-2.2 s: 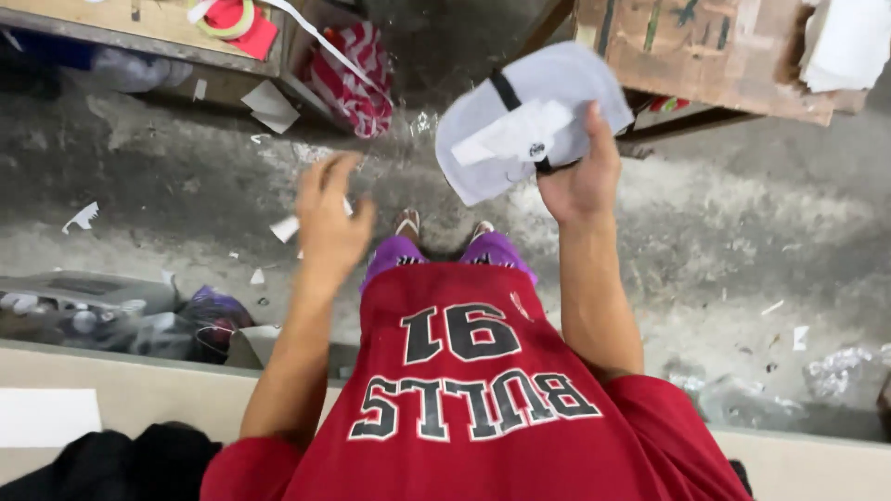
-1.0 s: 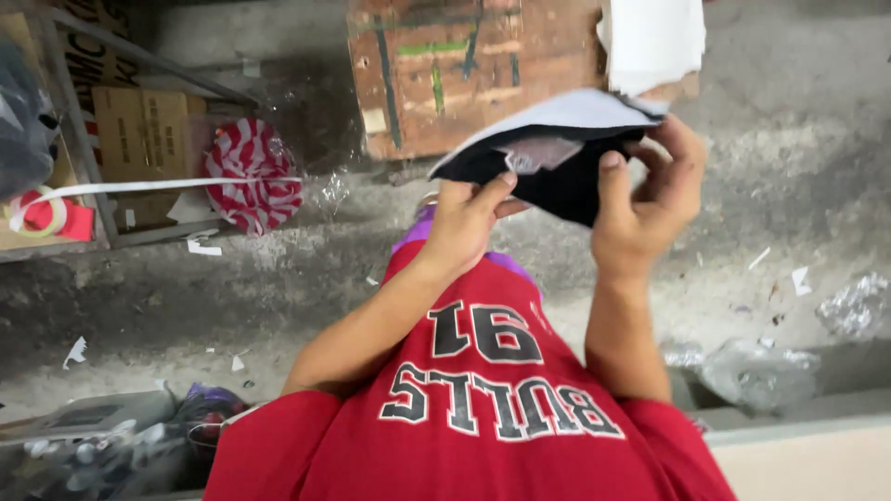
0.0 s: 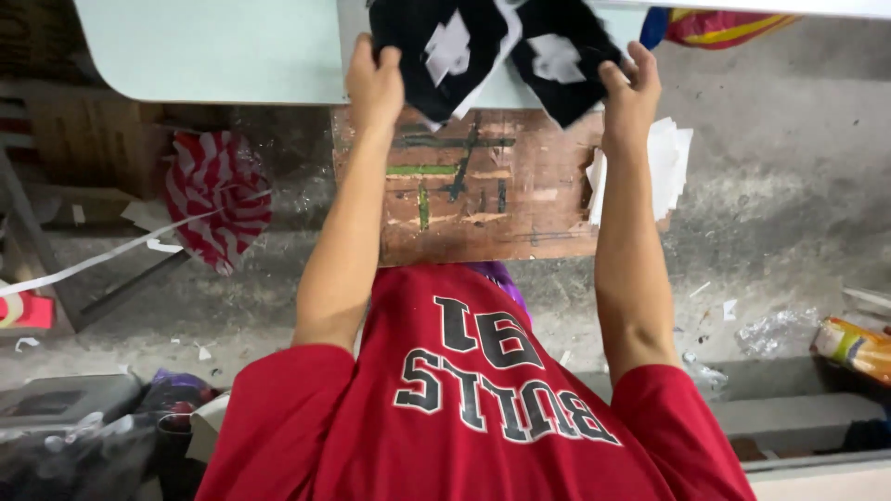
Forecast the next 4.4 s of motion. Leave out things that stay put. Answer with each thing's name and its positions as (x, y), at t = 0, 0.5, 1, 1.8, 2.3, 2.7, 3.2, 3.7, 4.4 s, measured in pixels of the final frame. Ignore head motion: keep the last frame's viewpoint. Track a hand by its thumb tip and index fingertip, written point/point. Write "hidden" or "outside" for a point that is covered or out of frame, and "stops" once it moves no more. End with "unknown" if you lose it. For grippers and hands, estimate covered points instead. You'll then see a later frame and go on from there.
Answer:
black and white cap panel: (443, 53) (539, 194) (654, 297) (590, 349) (361, 432) (275, 478) outside (468, 481) (507, 461)
white backing paper strip: hidden hidden hidden hidden (392, 447) (364, 485) (407, 485) (531, 490) (570, 488)
left hand: (390, 56)/(388, 55) (534, 155)/(529, 143) (674, 327)/(656, 331) (577, 374)/(564, 364) (348, 425)/(346, 423) (231, 487)/(238, 468) outside (424, 433)/(458, 410) (470, 386)/(493, 399)
right hand: (610, 69)/(632, 46) (550, 190)/(546, 154) (659, 329)/(678, 300) (575, 367)/(577, 355) (385, 451)/(394, 456) (385, 489)/(382, 482) outside/(389, 463) (509, 477)/(512, 455) (558, 477)/(558, 466)

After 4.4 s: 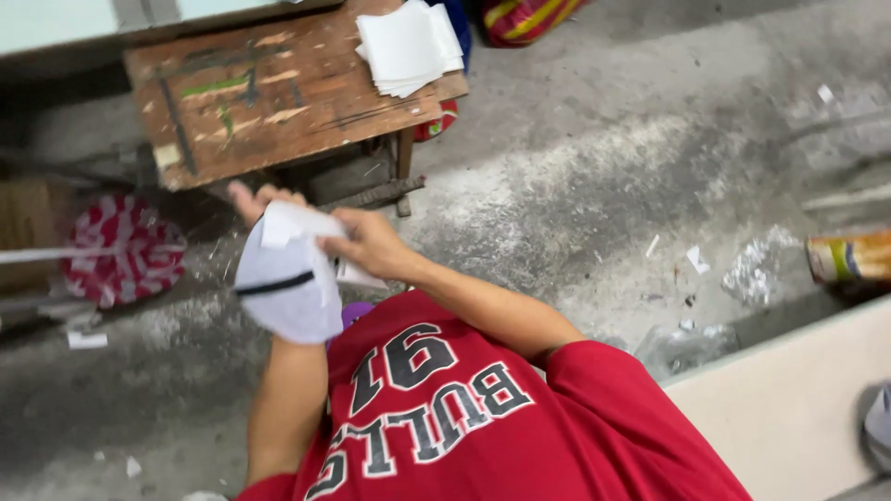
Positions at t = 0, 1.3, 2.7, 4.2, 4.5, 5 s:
black and white cap panel: (290, 273) outside outside outside outside outside
white backing paper strip: (359, 274) (35, 494) outside outside outside outside
left hand: (226, 193)/(269, 218) outside outside outside outside outside
right hand: (324, 246)/(326, 238) (35, 469)/(31, 466) outside outside outside outside

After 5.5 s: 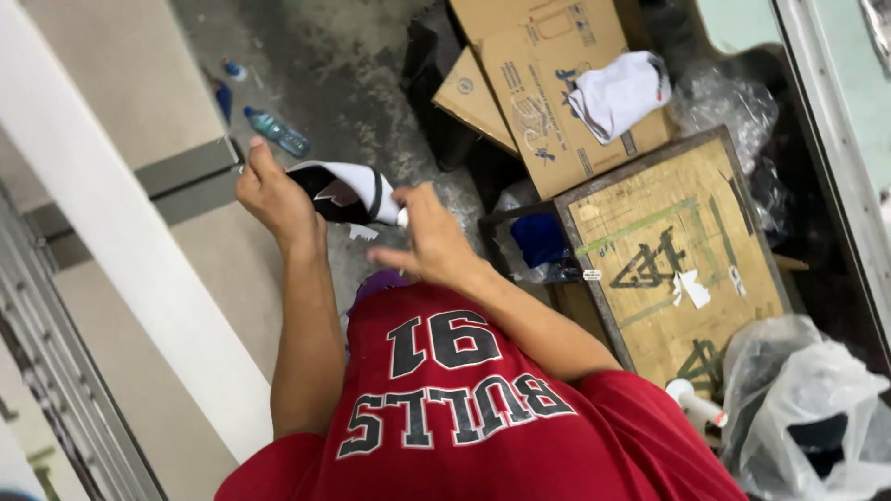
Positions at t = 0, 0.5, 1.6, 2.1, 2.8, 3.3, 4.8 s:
black and white cap panel: (345, 192) (452, 193) outside outside outside outside outside
white backing paper strip: (402, 217) (509, 209) outside outside outside outside hidden
left hand: (259, 144)/(286, 178) (401, 200)/(422, 151) outside outside outside outside outside
right hand: (373, 257)/(395, 199) (474, 167)/(467, 168) outside outside outside outside outside

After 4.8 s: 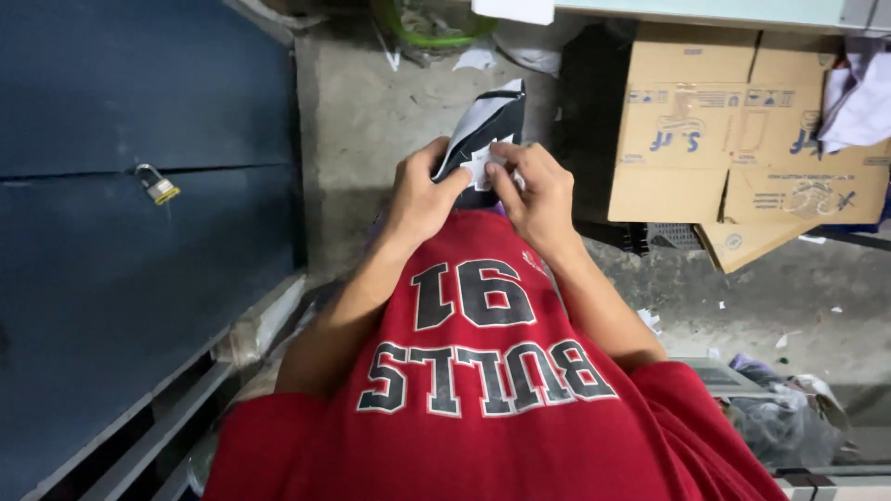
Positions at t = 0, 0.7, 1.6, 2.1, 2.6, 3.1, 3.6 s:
black and white cap panel: (483, 150) (585, 183) (474, 139) (428, 138) (508, 194) (512, 249) (493, 254)
left hand: (470, 171)/(467, 163) (579, 186)/(566, 184) (468, 130)/(453, 122) (432, 130)/(412, 120) (510, 186)/(491, 167) (499, 233)/(495, 223) (437, 52)/(435, 45)
right hand: (490, 166)/(491, 150) (630, 204)/(617, 216) (558, 146)/(540, 151) (489, 282)/(474, 301) (588, 219)/(585, 221) (513, 234)/(521, 220) (505, 250)/(508, 246)

